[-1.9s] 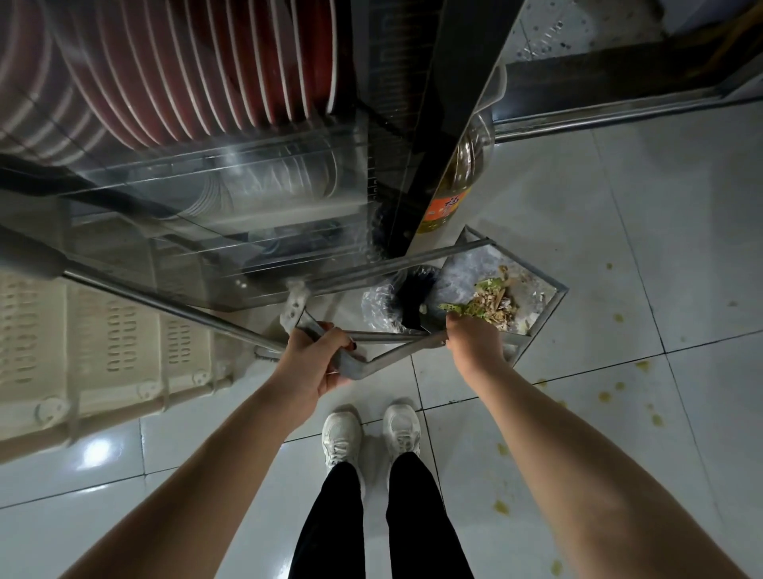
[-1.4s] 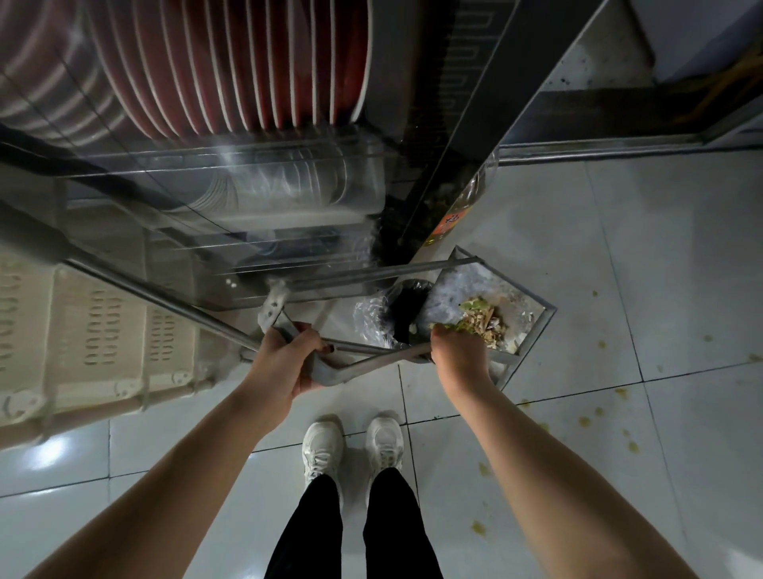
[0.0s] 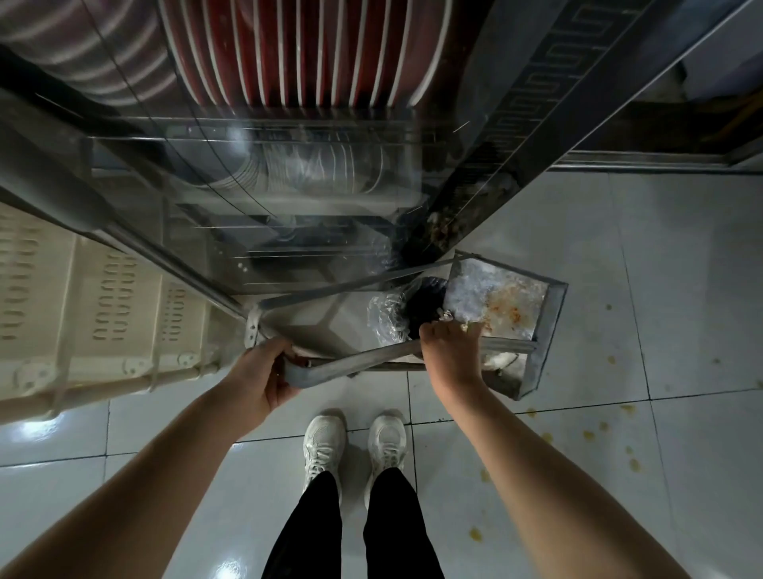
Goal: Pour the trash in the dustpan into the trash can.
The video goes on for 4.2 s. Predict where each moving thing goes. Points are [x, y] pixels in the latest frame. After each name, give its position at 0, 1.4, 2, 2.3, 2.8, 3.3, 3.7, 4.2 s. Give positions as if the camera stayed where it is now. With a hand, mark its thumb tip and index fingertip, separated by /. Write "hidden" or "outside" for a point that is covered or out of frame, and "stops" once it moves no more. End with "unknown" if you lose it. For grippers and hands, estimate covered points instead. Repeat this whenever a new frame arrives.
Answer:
long-handled metal dustpan: [498, 318] [475, 317] [484, 316] [485, 318] [491, 323] [480, 328] stops
left hand: [293, 353]/[294, 352] [286, 365]/[281, 371] [297, 389]/[298, 399] [306, 414]/[307, 416] [301, 417]/[304, 419] [282, 395]/[283, 402] [281, 405]/[285, 411] [286, 379]/[282, 386]
right hand: [447, 370]/[439, 359] [430, 374]/[420, 361] [433, 354]/[428, 339] [437, 363]/[429, 348] [434, 361]/[430, 351] [419, 364]/[412, 348] [419, 358]/[409, 345] [434, 369]/[426, 353]

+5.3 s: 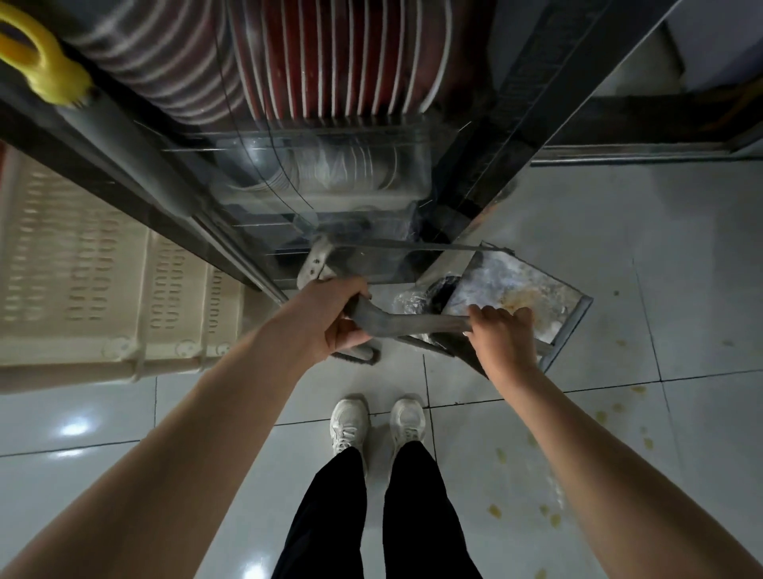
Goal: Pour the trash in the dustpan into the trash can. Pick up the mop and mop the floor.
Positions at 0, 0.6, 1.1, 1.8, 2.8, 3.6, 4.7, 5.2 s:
long-handled metal dustpan: [513, 298] [514, 412] [345, 539] outside [130, 495] [132, 509] hidden hidden
left hand: [374, 300]/[364, 300] [464, 363]/[467, 356] [359, 538]/[359, 568] outside [103, 509]/[105, 514] [93, 529]/[107, 505] unknown
right hand: [487, 345]/[483, 331] [469, 430]/[493, 404] [341, 519]/[381, 521] outside/[141, 561] [116, 549]/[96, 561] [120, 542]/[138, 523] unknown

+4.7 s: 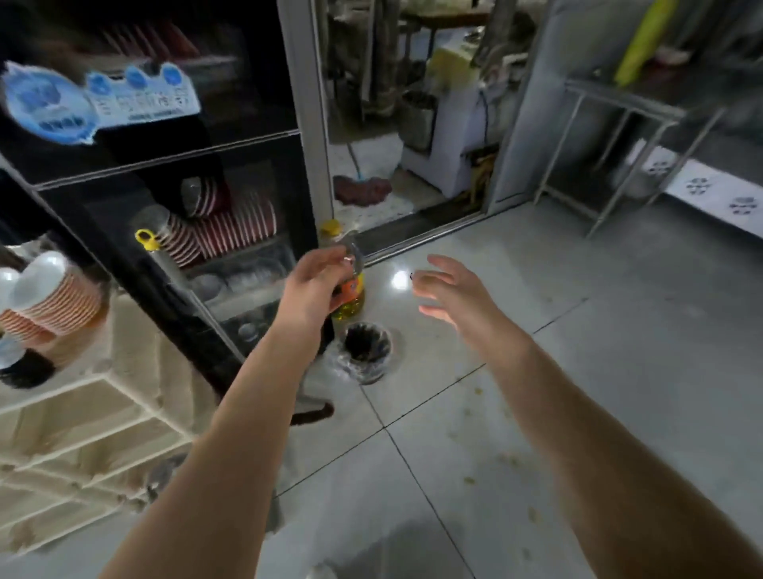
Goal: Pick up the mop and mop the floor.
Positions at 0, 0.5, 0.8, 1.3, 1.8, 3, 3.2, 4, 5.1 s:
left hand: [349, 265]/[350, 252] [605, 370]/[619, 362] outside unknown
right hand: [412, 277]/[420, 257] [733, 435]/[745, 408] outside unknown

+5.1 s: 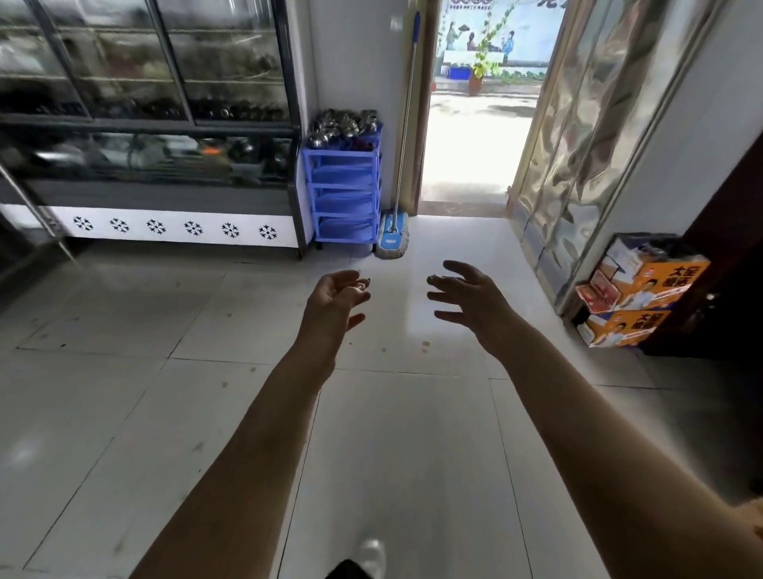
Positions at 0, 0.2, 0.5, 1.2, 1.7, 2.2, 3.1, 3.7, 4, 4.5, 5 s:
blue flat mop with metal pole: [395, 215] [395, 215] [395, 215] [395, 215] [395, 215] [395, 215] [395, 215] [395, 215] [406, 93] [407, 87] [425, 94]
left hand: [356, 288]/[360, 274] [368, 241]/[370, 232] [389, 183]/[390, 177] [407, 133]/[409, 130] [404, 122]/[406, 117] [394, 104]/[396, 100] [416, 92]/[418, 88] [404, 88]/[403, 92] [407, 93]/[406, 98] [404, 90]/[405, 97] [404, 89]/[408, 90]
right hand: [433, 278]/[440, 263] [431, 237]/[438, 229] [430, 191]/[437, 188] [425, 136]/[428, 137] [418, 126]/[420, 127] [407, 107]/[409, 108] [426, 92]/[428, 95] [408, 81]/[411, 84] [403, 84]/[400, 83] [403, 76]/[406, 79] [407, 69]/[412, 73]

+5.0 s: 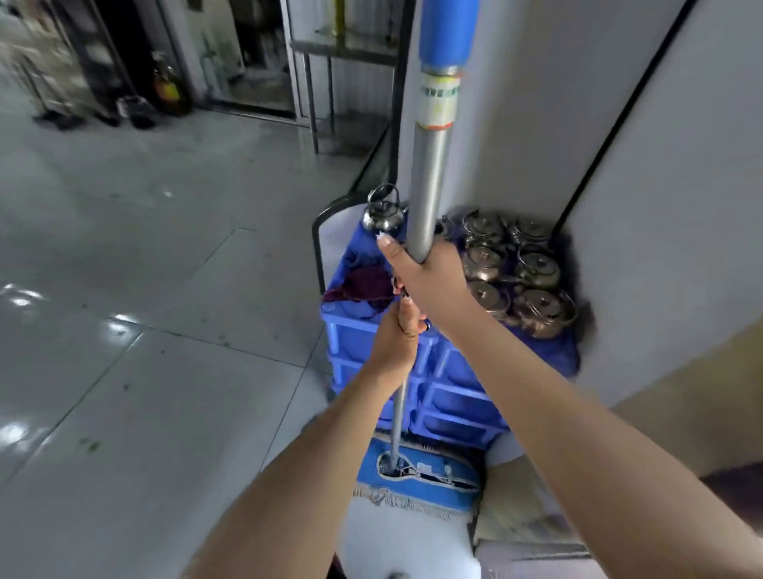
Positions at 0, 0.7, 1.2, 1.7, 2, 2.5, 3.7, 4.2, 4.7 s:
blue flat mop with metal pole: [401, 394] [86, 391] outside outside outside outside outside outside outside
left hand: [404, 297]/[422, 317] [100, 241]/[118, 295] outside outside outside outside outside outside outside
right hand: [381, 236]/[403, 274] outside/[29, 209] outside outside outside outside outside outside outside

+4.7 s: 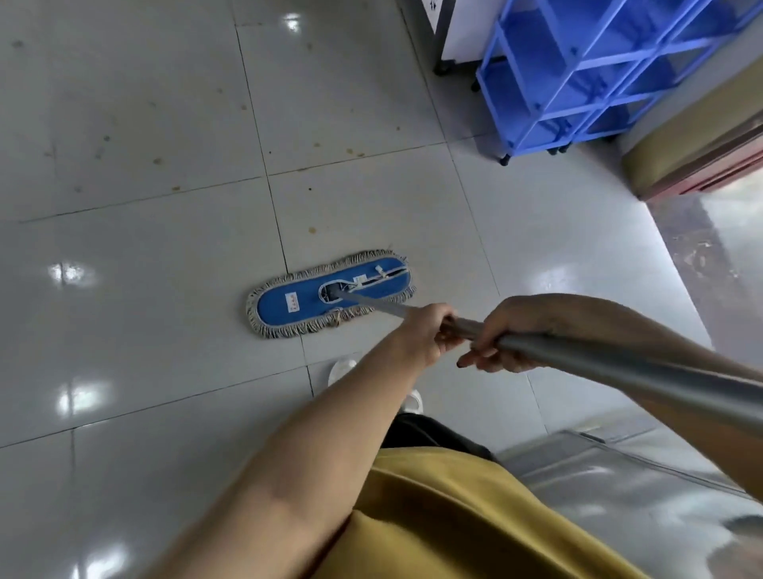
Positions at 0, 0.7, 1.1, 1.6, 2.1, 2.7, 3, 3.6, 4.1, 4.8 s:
blue flat mop with metal pole: [364, 300] [368, 293] [347, 261] [320, 228] [344, 241] [352, 230] [339, 201] [291, 120] [274, 95] [396, 130]
left hand: [454, 316]/[451, 317] [448, 331]/[450, 329] [413, 306]/[421, 307] [374, 248]/[377, 264] [388, 255]/[394, 266] [407, 257]/[411, 270] [397, 233]/[399, 242] [342, 153]/[342, 162] [332, 131]/[330, 142] [449, 166]/[452, 170]
right hand: [473, 355]/[471, 366] [459, 354]/[476, 357] [417, 322]/[429, 322] [379, 282]/[386, 280] [392, 282]/[404, 286] [410, 279]/[425, 286] [394, 242]/[404, 251] [333, 155]/[338, 161] [313, 131]/[319, 128] [453, 168]/[468, 164]

